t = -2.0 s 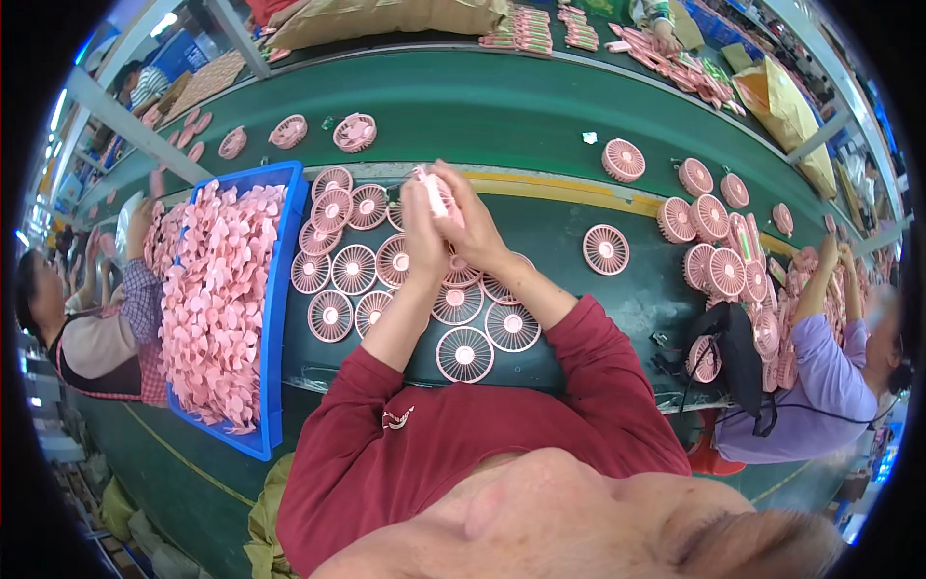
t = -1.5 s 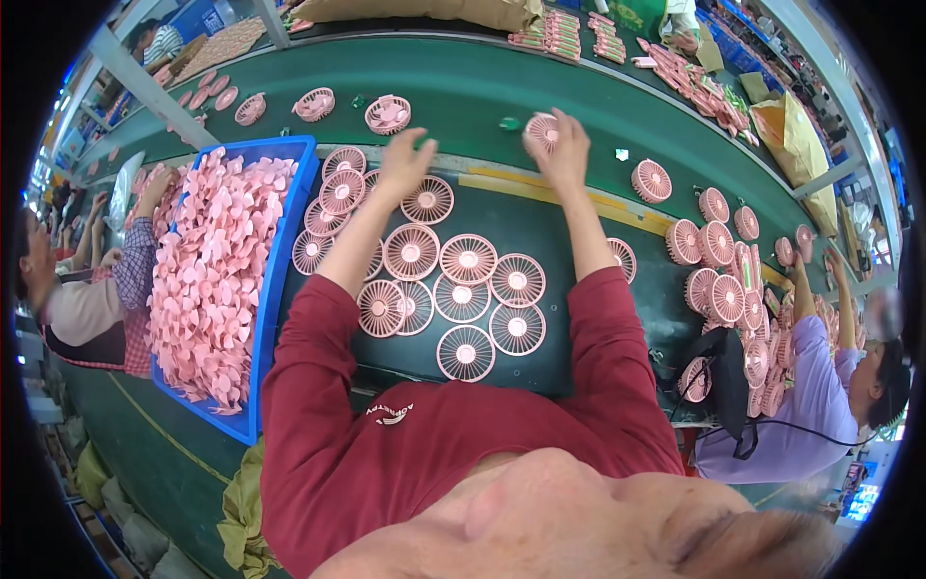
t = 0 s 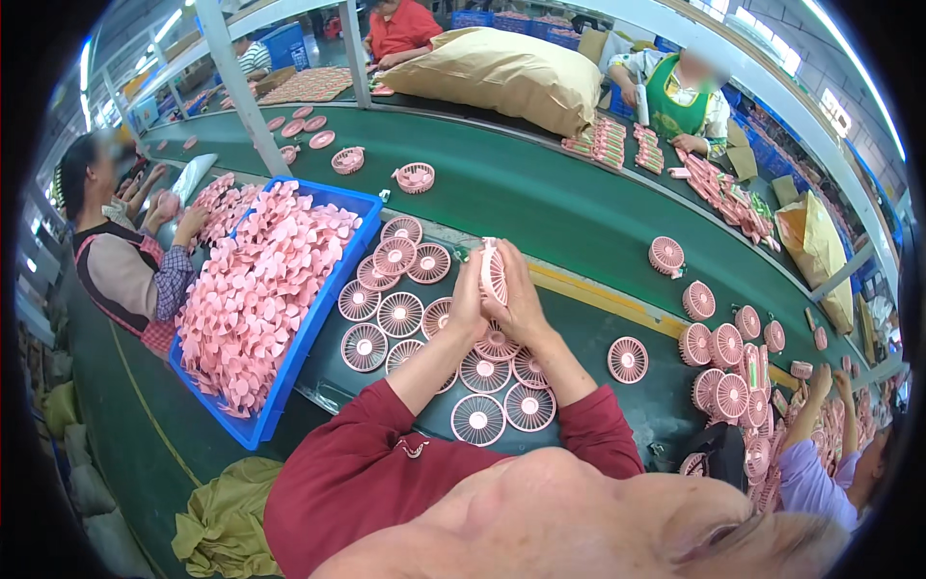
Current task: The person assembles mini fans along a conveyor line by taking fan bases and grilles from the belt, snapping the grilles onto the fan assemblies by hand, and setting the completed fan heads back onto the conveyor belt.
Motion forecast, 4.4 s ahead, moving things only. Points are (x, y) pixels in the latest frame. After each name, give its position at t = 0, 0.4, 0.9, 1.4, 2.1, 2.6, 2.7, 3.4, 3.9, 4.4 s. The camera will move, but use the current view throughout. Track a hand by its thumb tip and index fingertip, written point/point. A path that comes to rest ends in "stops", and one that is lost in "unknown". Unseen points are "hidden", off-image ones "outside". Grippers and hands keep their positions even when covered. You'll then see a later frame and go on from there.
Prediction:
pink fan base with blades: (489, 272) (499, 246) (656, 232) stops
pink fan base with blades: (414, 177) (414, 177) (431, 179) (470, 208) (537, 252) (528, 230) (529, 230) (570, 218) (604, 224) (604, 224)
pink fan base with blades: (347, 159) (347, 159) (347, 159) (347, 159) (347, 159) (347, 159) (347, 159) (347, 159) (417, 173) (476, 208)
round pink fan grille: (498, 272) (508, 249) hidden hidden hidden hidden hidden hidden hidden hidden
round pink fan grille: (496, 339) (496, 339) (496, 339) (506, 324) (515, 262) (507, 262) (508, 263) hidden hidden hidden
left hand: (469, 252)/(493, 249) (493, 243)/(500, 239) (429, 187)/(411, 181) (455, 201)/(449, 198) (474, 234)/(508, 238) (487, 251)/(490, 232) (487, 251)/(493, 232) (523, 255)/(523, 242) (427, 180)/(416, 178) (463, 196)/(457, 192)
right hand: (476, 299)/(498, 244) (503, 258)/(511, 232) (507, 331)/(509, 293) (509, 316)/(510, 302) (495, 282)/(511, 272) (500, 269)/(516, 240) (499, 272)/(518, 238) (552, 239)/(580, 218) (595, 359)/(618, 331) (646, 343)/(652, 327)

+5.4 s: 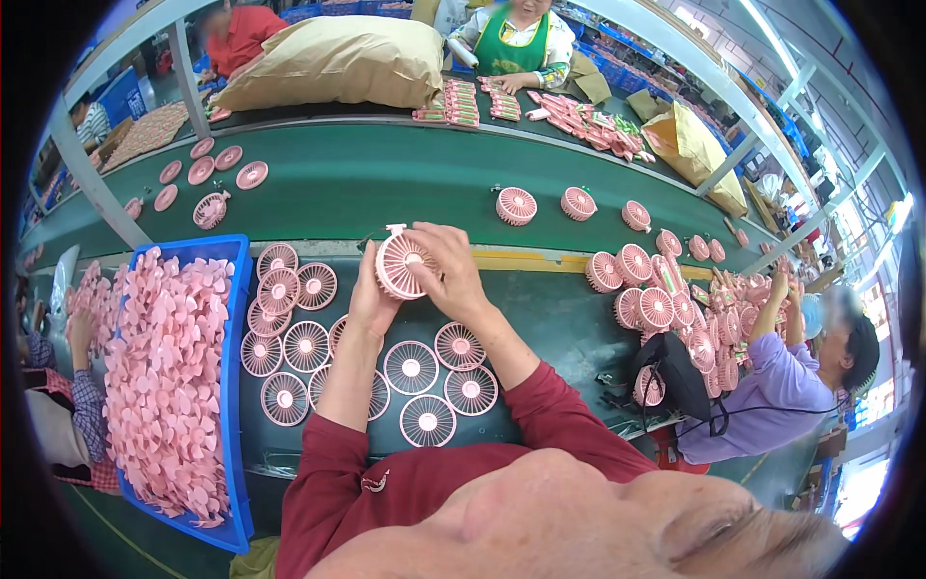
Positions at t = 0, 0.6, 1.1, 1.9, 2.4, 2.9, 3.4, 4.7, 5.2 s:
pink fan base with blades: (402, 265) (399, 261) (412, 264) (476, 216) (476, 216) (492, 213) (546, 242) stops
round pink fan grille: (427, 420) (427, 420) (427, 420) (427, 420) (427, 420) (429, 406) (430, 379) (397, 325) (482, 265)
round pink fan grille: (470, 388) (470, 388) (470, 388) (468, 388) (460, 334) stops
round pink fan grille: (459, 345) (459, 345) (459, 345) (459, 342) (430, 296) stops
left hand: (368, 243)/(401, 237) (391, 263)/(385, 234) (404, 258)/(391, 235) (395, 256)/(390, 231) (425, 371)/(432, 346) (439, 429)/(449, 400) (445, 397)/(450, 370) (357, 311)/(374, 313) (347, 214)/(347, 206)
right hand: (411, 266)/(413, 230) (418, 274)/(400, 237) (419, 248)/(400, 241) (456, 414)/(446, 360) (455, 295)/(454, 275) (447, 224)/(446, 208) (443, 267)/(444, 258) (402, 334)/(390, 296) (464, 280)/(478, 244)

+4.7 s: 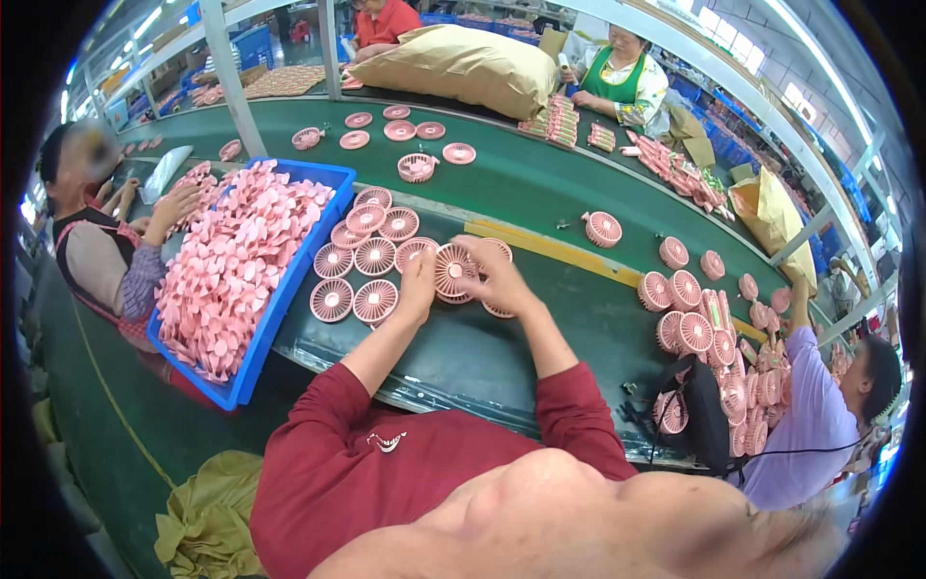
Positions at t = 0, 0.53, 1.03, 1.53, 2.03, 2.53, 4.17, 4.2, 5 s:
pink fan base with blades: (417, 166) (417, 166) (455, 151) (503, 132) (515, 155) (535, 147) (595, 197) stops
round pink fan grille: (456, 271) (546, 253) (541, 253) (525, 216) (464, 219) (468, 204) hidden hidden hidden
round pink fan grille: (459, 153) (459, 153) (459, 153) (459, 153) (459, 153) (459, 153) (546, 178) (547, 177) (486, 151)
round pink fan grille: (399, 130) (399, 130) (399, 130) (399, 130) (399, 130) (399, 130) (399, 130) (399, 130) (465, 138)
left hand: (427, 251)/(441, 260) (443, 180)/(445, 176) (440, 167)/(438, 168) (472, 164)/(478, 169) (439, 195)/(460, 198) (460, 206)/(452, 192) (495, 300)/(501, 274) (497, 300)/(503, 274) (510, 302)/(511, 276)
right hand: (457, 279)/(458, 243) (527, 265)/(547, 236) (518, 268)/(539, 239) (502, 232)/(531, 196) (435, 243)/(453, 193) (469, 209)/(466, 191) (532, 191)/(549, 171) (533, 189)/(550, 170) (485, 163)/(485, 143)

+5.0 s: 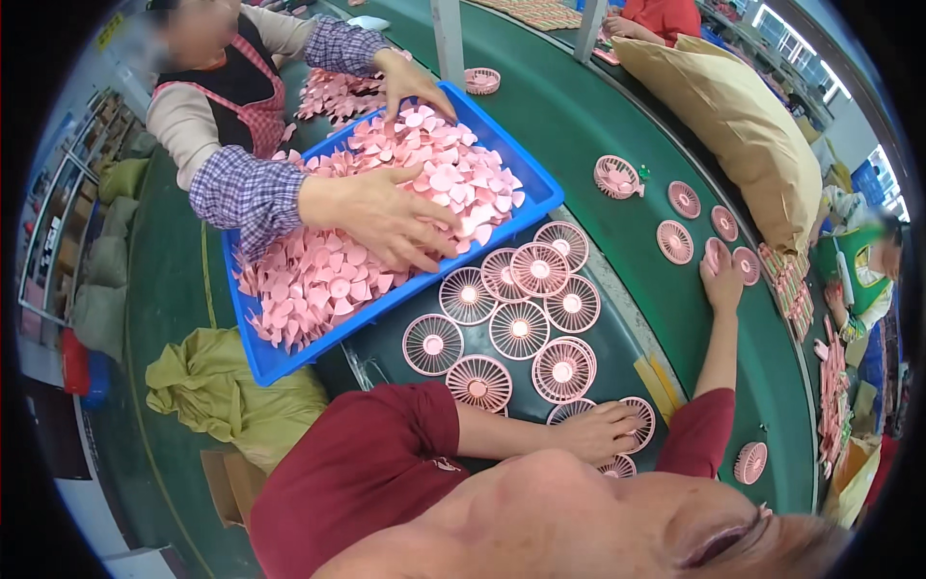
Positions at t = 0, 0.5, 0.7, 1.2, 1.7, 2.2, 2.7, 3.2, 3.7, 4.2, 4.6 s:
pink fan base with blades: (616, 177) (616, 177) (616, 177) (616, 177) (616, 177) (616, 177) (616, 177) (616, 177) (616, 177) (684, 271) (690, 327)
round pink fan grille: (715, 258) (637, 345) (614, 362) stops
round pink fan grille: (716, 258) (625, 361) (604, 379) stops
round pink fan grille: (745, 265) (745, 265) (745, 265) (753, 280) (743, 245) (709, 268) (704, 358) (635, 490) hidden hidden hidden
round pink fan grille: (723, 223) (723, 223) (723, 223) (723, 223) (753, 254) (711, 271) (692, 378) (633, 518) hidden hidden hidden
round pink fan grille: (684, 200) (684, 200) (684, 200) (684, 200) (684, 200) (708, 271) (695, 368) (631, 520) hidden hidden hidden
round pink fan grille: (674, 240) (674, 240) (674, 240) (674, 240) (674, 240) (701, 294) (690, 375) (631, 523) (713, 502) (707, 481) (722, 505)
left hand: (608, 462)/(632, 443) (606, 454)/(629, 439) (603, 458)/(631, 443) (600, 459)/(627, 447) (604, 462)/(630, 448) (606, 461)/(632, 446) (612, 459)/(633, 442) (628, 468)/(643, 461) (690, 390)/(704, 372) (679, 261)/(680, 242) (683, 303)/(692, 289)
right hand: (703, 265)/(719, 242) (633, 372)/(635, 317) (695, 300)/(709, 272) (742, 271)/(757, 277) (722, 239)/(738, 236) (693, 282)/(715, 259) (694, 374)/(711, 348) (621, 470)/(646, 448) (697, 436)/(708, 426) (658, 430)/(693, 419) (668, 430)/(712, 414)

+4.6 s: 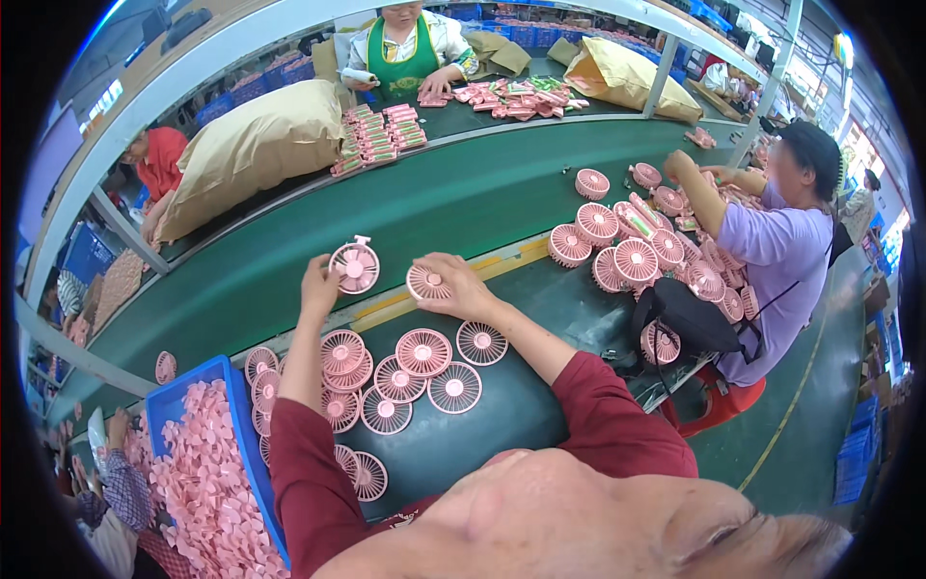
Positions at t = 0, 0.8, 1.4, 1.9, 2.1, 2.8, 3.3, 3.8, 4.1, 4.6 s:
pink fan base with blades: (353, 268) (360, 352) (358, 344) (360, 327) (424, 260) (428, 246) stops
round pink fan grille: (430, 281) (381, 349) (376, 342) (365, 330) hidden hidden hidden hidden hidden hidden
left hand: (335, 270)/(329, 257) (322, 345)/(331, 316) (323, 342)/(323, 320) (362, 329)/(350, 317) (385, 374)/(366, 353) (361, 438)/(335, 423) (221, 362)/(214, 359) (186, 358)/(181, 357) (163, 358)/(162, 353) (151, 351)/(149, 345)
right hand: (423, 305)/(417, 261) (357, 372)/(343, 317) (354, 360)/(338, 308) (369, 319)/(361, 297) (425, 256)/(432, 228) (381, 349)/(368, 326) (384, 347)/(373, 325) (395, 348)/(380, 328) stops

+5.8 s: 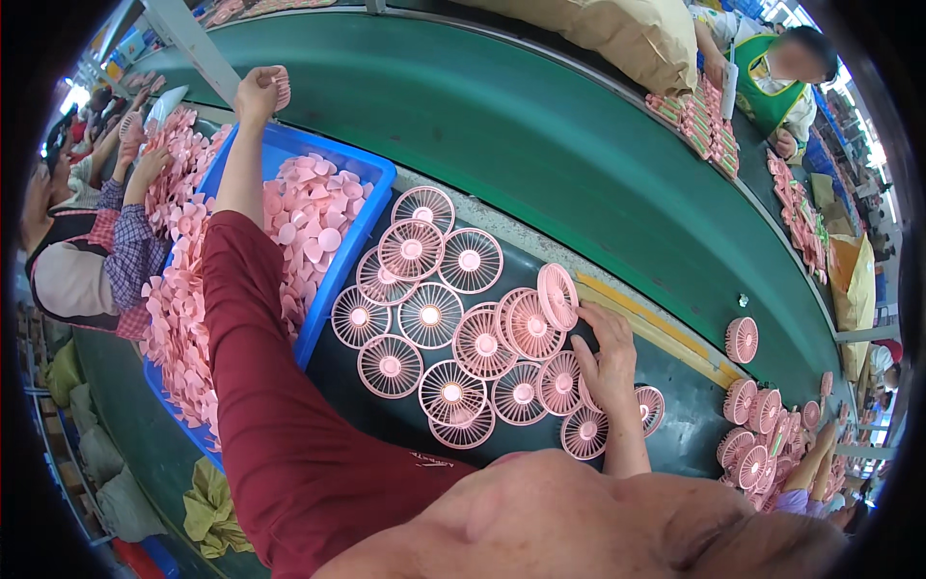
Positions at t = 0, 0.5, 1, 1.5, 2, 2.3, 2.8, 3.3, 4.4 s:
pink fan base with blades: (275, 87) (314, 89) (337, 112) (337, 112) (354, 100) (375, 132) (536, 182) (623, 343) (627, 362)
round pink fan grille: (557, 295) (558, 297) (559, 306) (566, 303) (553, 301) (566, 294) (589, 320) (620, 333) (623, 351)
left hand: (272, 81)/(279, 69) (340, 98)/(339, 85) (511, 178)/(516, 158) (471, 164)/(475, 147) (388, 108)/(384, 91) (375, 123)/(369, 116) (504, 138)/(511, 134) (558, 243)/(588, 248) (567, 276)/(584, 273)
right hand: (575, 341)/(582, 312) (573, 338)/(581, 310) (573, 333)/(580, 307) (574, 335)/(582, 309) (568, 339)/(579, 308) (550, 344)/(568, 294) (551, 304)/(564, 297) (602, 305)/(627, 279) (560, 346)/(608, 271)

